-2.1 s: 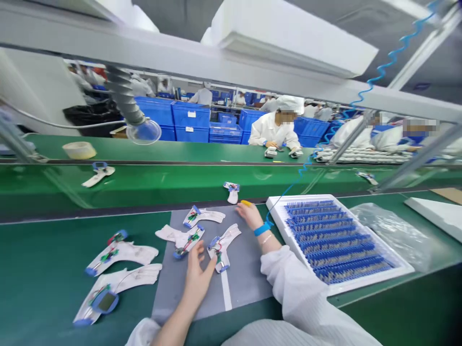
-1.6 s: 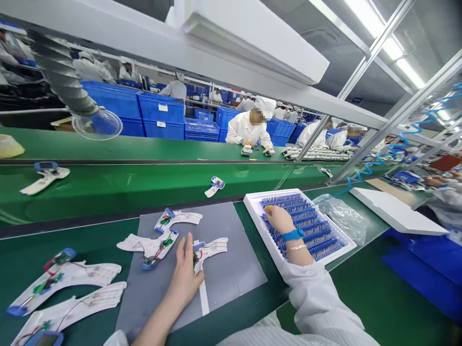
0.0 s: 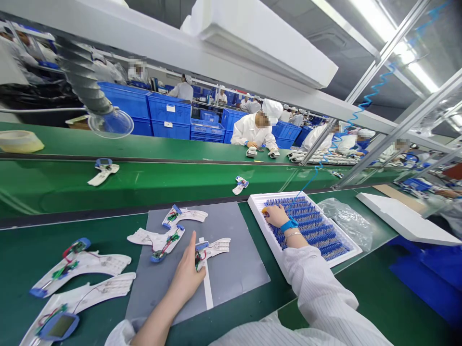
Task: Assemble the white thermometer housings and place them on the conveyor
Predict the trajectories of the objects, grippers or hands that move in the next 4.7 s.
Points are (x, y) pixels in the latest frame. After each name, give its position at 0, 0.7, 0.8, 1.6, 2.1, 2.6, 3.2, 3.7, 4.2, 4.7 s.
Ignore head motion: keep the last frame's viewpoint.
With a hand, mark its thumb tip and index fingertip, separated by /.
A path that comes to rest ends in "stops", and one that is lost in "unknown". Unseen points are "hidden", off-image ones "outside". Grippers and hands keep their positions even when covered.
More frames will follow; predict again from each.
white thermometer housing with blue trim: (212, 249) (211, 249) (211, 249) (211, 249) (212, 249) (212, 250) (237, 291) (233, 281) (232, 277) (232, 276)
left hand: (201, 265)/(193, 232) (201, 265)/(193, 232) (201, 265)/(193, 232) (201, 265)/(193, 232) (201, 265)/(193, 232) (202, 265)/(194, 232) (225, 298)/(234, 277) (220, 288)/(230, 265) (221, 286)/(230, 262) (220, 285)/(228, 262)
right hand: (264, 216)/(265, 214) (272, 215)/(268, 214) (273, 215)/(268, 214) (270, 221)/(266, 218) (270, 219)/(267, 218) (271, 218)/(268, 219) (228, 270)/(221, 270) (266, 216)/(269, 214) (266, 218)/(266, 217) (270, 215)/(266, 214)

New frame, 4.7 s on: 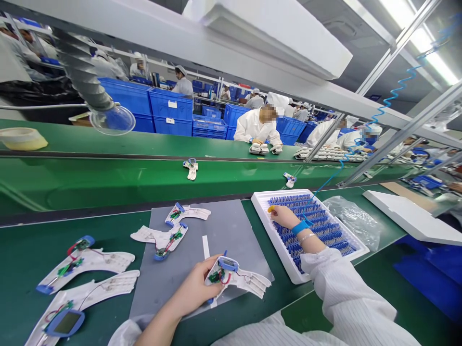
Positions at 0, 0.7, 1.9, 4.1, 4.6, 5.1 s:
white thermometer housing with blue trim: (236, 277) (235, 276) (239, 286) hidden hidden (205, 243)
small blue plastic part: hidden (224, 254) (230, 258) hidden hidden (218, 216)
left hand: (225, 285)/(232, 262) (224, 285)/(232, 256) (227, 293)/(234, 274) unknown
right hand: (274, 214)/(270, 212) (273, 218)/(271, 217) (242, 254)/(235, 252) unknown

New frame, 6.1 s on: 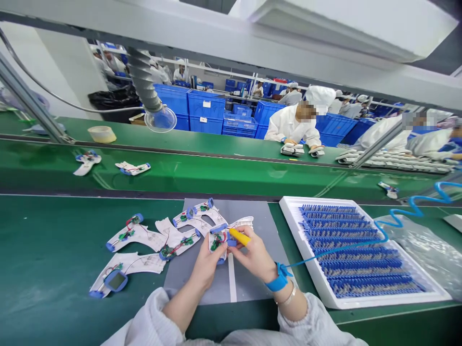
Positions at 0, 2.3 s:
white thermometer housing with blue trim: (227, 236) (219, 230)

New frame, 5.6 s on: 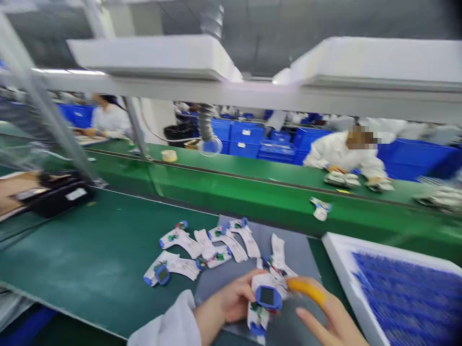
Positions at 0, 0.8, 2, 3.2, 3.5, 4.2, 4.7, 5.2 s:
white thermometer housing with blue display: (263, 301) (260, 320) (268, 305) (266, 300) (265, 298) (267, 306) (270, 313) (270, 317)
left hand: (259, 311)/(275, 283) (272, 328)/(268, 296) outside/(280, 303) (281, 340)/(274, 299) (278, 333)/(273, 299) outside/(272, 298) outside/(277, 305) outside/(279, 311)
right hand: (300, 312)/(288, 286) (277, 330)/(271, 302) (279, 317)/(279, 316) (282, 318)/(277, 311) (285, 321)/(281, 324) (276, 317)/(268, 314) (279, 323)/(275, 328) (278, 329)/(273, 330)

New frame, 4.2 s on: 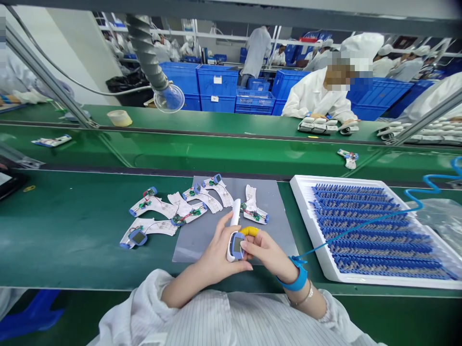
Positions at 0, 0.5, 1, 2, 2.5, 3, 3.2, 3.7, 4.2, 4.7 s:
white thermometer housing with blue display: (235, 236) (237, 241) (237, 243) (230, 250) (229, 253) (231, 241) (231, 237) (227, 240) (264, 273) (253, 264)
left hand: (250, 269)/(240, 229) (248, 264)/(244, 234) (247, 271)/(245, 237) (228, 232)/(236, 231) (232, 233)/(233, 232) (223, 228)/(223, 226) (224, 227)/(230, 228) (220, 230)/(224, 228) (266, 284)/(268, 262) (252, 269)/(253, 251)
right hand: (241, 242)/(236, 241) (242, 246)/(241, 249) (241, 250)/(240, 251) (253, 237)/(249, 225) (249, 242)/(245, 241) (300, 214)/(296, 203) (321, 206)/(318, 202) (319, 205)/(317, 206) (262, 250)/(256, 248) (310, 203)/(315, 204)

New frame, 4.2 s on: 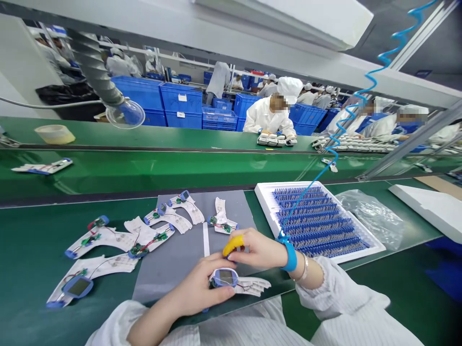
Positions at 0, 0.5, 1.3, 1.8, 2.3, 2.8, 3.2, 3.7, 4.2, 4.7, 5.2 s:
white thermometer housing with blue display: (232, 283) (224, 276) (224, 276) (223, 278) (218, 281) (213, 284) (196, 259) (195, 253) (198, 249) (203, 271) (190, 247)
small blue plastic part: hidden (221, 253) (221, 254) (221, 255) (218, 256) (213, 248) (233, 219) (209, 254) (210, 263) (213, 245) (227, 251)
left hand: (235, 293)/(237, 270) (222, 282)/(223, 262) (221, 282)/(224, 263) (222, 290)/(226, 263) (222, 296)/(227, 266) (204, 273)/(218, 258) (188, 244)/(197, 243) (195, 251)/(192, 232) (190, 258)/(187, 229) (199, 274)/(203, 242) (181, 257)/(179, 232)
right hand: (228, 260)/(223, 259) (270, 205)/(274, 206) (275, 205)/(270, 203) (241, 242)/(234, 244) (224, 254)/(216, 257) (222, 259)/(219, 255) (235, 226)/(231, 219) (215, 257)/(210, 254) (212, 269)/(208, 259) (213, 251)/(211, 240) (231, 256)/(228, 246)

